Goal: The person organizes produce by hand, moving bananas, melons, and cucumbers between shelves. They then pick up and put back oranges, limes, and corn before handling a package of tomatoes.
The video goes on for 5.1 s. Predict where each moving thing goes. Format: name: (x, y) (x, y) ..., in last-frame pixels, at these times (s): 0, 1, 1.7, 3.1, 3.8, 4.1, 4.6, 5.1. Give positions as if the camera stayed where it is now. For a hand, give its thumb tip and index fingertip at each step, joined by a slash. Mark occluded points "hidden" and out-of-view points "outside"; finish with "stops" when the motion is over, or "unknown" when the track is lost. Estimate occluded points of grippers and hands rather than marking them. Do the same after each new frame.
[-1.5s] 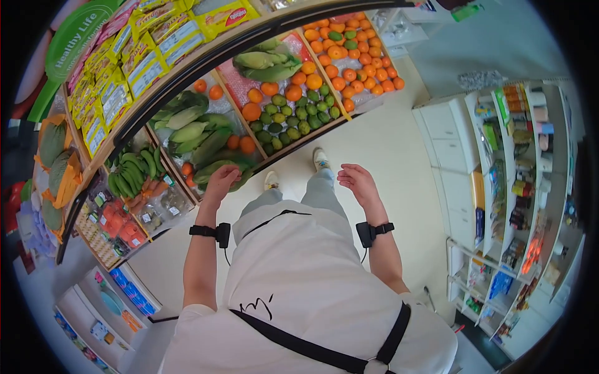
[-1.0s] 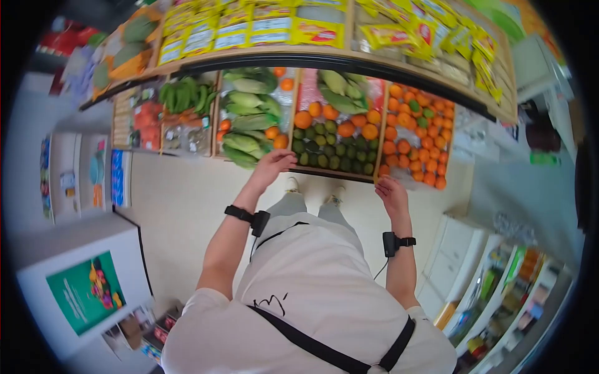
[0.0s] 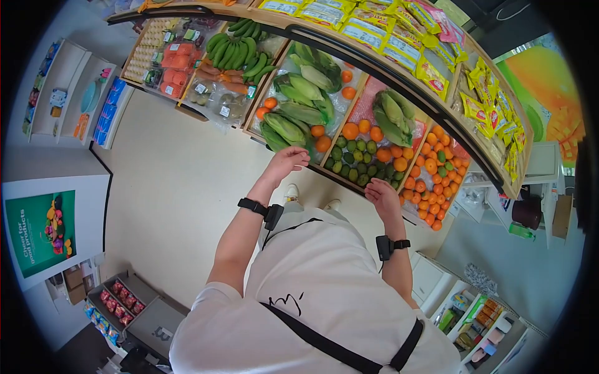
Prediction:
left hand: (303, 155)/(307, 154) (281, 145)/(287, 144) (274, 145)/(279, 144) unknown
right hand: (377, 183)/(373, 179) (356, 175)/(352, 172) (336, 146)/(333, 146) (272, 70)/(279, 69) (263, 57)/(271, 58) (263, 55)/(272, 58) (258, 57)/(265, 55) (254, 61)/(262, 59)

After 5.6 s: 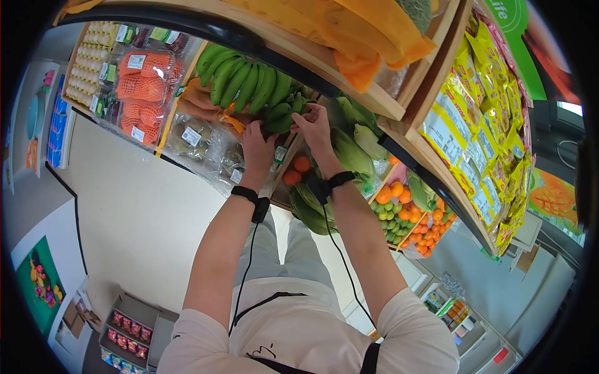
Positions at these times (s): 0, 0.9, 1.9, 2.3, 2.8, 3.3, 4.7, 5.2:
clear package of tomatoes in foam nets: hidden hidden hidden hidden (463, 199) (463, 199) hidden (420, 265)
small orange: (394, 159) hidden (396, 157) (404, 204) (384, 255) (417, 254) hidden hidden
left hand: (275, 135)/(262, 122) (278, 138)/(264, 127) (373, 210)/(372, 202) (378, 219)/(376, 213) (387, 252)/(384, 248) (418, 250)/(414, 246) (425, 250)/(421, 243) (397, 260)/(392, 250)
right hand: (295, 115)/(307, 106) (291, 127)/(310, 112) (392, 163)/(400, 154) (399, 207)/(411, 200) (382, 257)/(388, 251) (416, 256)/(421, 251) (463, 215)/(467, 211) (424, 272)/(424, 264)

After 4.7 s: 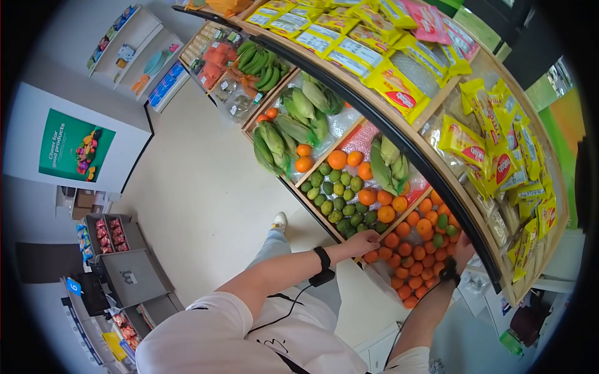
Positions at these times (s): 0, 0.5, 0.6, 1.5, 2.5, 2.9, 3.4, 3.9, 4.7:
clear package of tomatoes in foam nets: hidden (343, 235) (285, 215) (164, 106) (198, 71) (202, 69) stops
left hand: (378, 247)/(378, 239) (304, 198)/(310, 193) (270, 184)/(276, 178) (157, 115)/(159, 114) (193, 78)/(194, 77) (196, 73)/(197, 73) (207, 54)/(210, 52) (201, 56)/(205, 55) (197, 67)/(202, 66)
right hand: (463, 231)/(470, 226) (355, 263)/(361, 252) (302, 243)/(309, 232) (176, 108)/(180, 105) (202, 75)/(209, 72) (209, 76)/(215, 76) (219, 61)/(225, 61) (214, 67)/(221, 68) (204, 76)/(211, 76)

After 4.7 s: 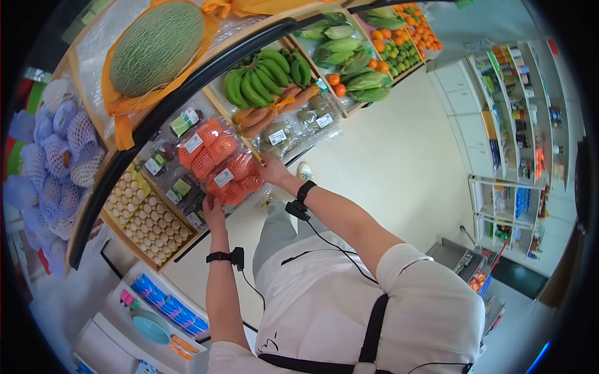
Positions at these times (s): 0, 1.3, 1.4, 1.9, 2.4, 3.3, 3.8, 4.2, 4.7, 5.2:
orange: (373, 65) (373, 65) (373, 65) (373, 65) (373, 65) (373, 65) (373, 65) (371, 62) (373, 60) (389, 59)
small orange: (340, 90) (340, 90) (340, 90) (340, 90) (340, 90) (340, 90) (340, 90) (339, 89) (348, 81) (358, 72)
left hand: (216, 200)/(211, 195) (367, 169)/(361, 161) (373, 162)/(367, 155) (385, 118)/(380, 115) (390, 103)/(383, 101) (398, 108)/(389, 107) (360, 98)/(353, 94) (344, 90)/(339, 81) (345, 86)/(341, 79) (369, 70)/(360, 63)
right hand: (260, 166)/(258, 157) (420, 190)/(418, 182) (422, 187)/(419, 180) (438, 150)/(434, 144) (437, 106)/(431, 102) (407, 80)/(399, 74) (381, 71)/(374, 58) (373, 62)/(372, 60) (375, 63)/(375, 60) (393, 63)/(390, 57)

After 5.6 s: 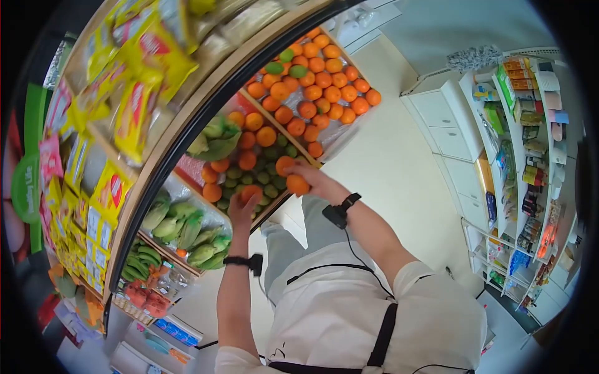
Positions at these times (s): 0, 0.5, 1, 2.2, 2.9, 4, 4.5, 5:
orange: (285, 165) (313, 107) hidden hidden hidden hidden hidden hidden
large orange: (299, 184) (315, 138) (329, 98) hidden hidden hidden hidden hidden
small orange: (251, 194) (290, 108) hidden hidden hidden hidden hidden hidden
small orange: (181, 252) (181, 252) (181, 252) (181, 252) (174, 251) (264, 204) (309, 104) hidden
small orange: hidden hidden hidden hidden hidden (278, 215) (335, 100) hidden
left hand: (253, 197)/(243, 193) (293, 110)/(284, 110) (285, 147)/(280, 138) (182, 267)/(178, 262) (181, 255)/(177, 252) (269, 207)/(259, 197) (318, 108)/(300, 100) (321, 128)/(307, 119)
right hand: (285, 171)/(286, 165) (306, 97)/(312, 91) (327, 105)/(336, 88) (204, 240)/(194, 225) (157, 183)/(152, 175) (280, 210)/(281, 195) (331, 110)/(327, 91) (330, 103)/(322, 85)

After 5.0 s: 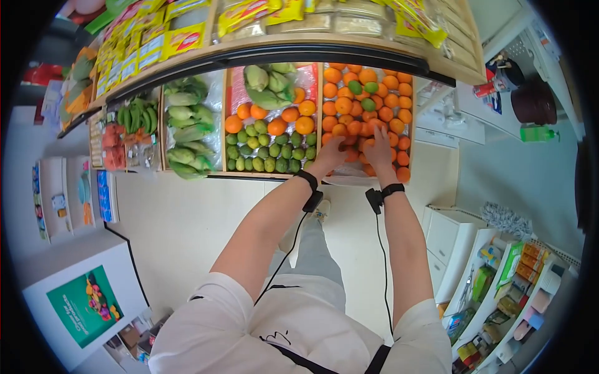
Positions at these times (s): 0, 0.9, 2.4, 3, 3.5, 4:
large orange: (233, 124) (233, 124) (233, 127) (362, 114) stops
orange: (277, 126) (277, 126) (280, 134) (376, 122) hidden hidden
left hand: (346, 153)/(343, 139) (244, 202)/(246, 196) (238, 136)/(231, 118) (359, 125)/(361, 101) (355, 120)/(363, 101) (306, 138)/(314, 120)
right hand: (369, 144)/(375, 127) (300, 208)/(308, 194) (277, 143)/(279, 125) (367, 128)/(381, 114) (369, 130)/(381, 115) (337, 141)/(342, 126)

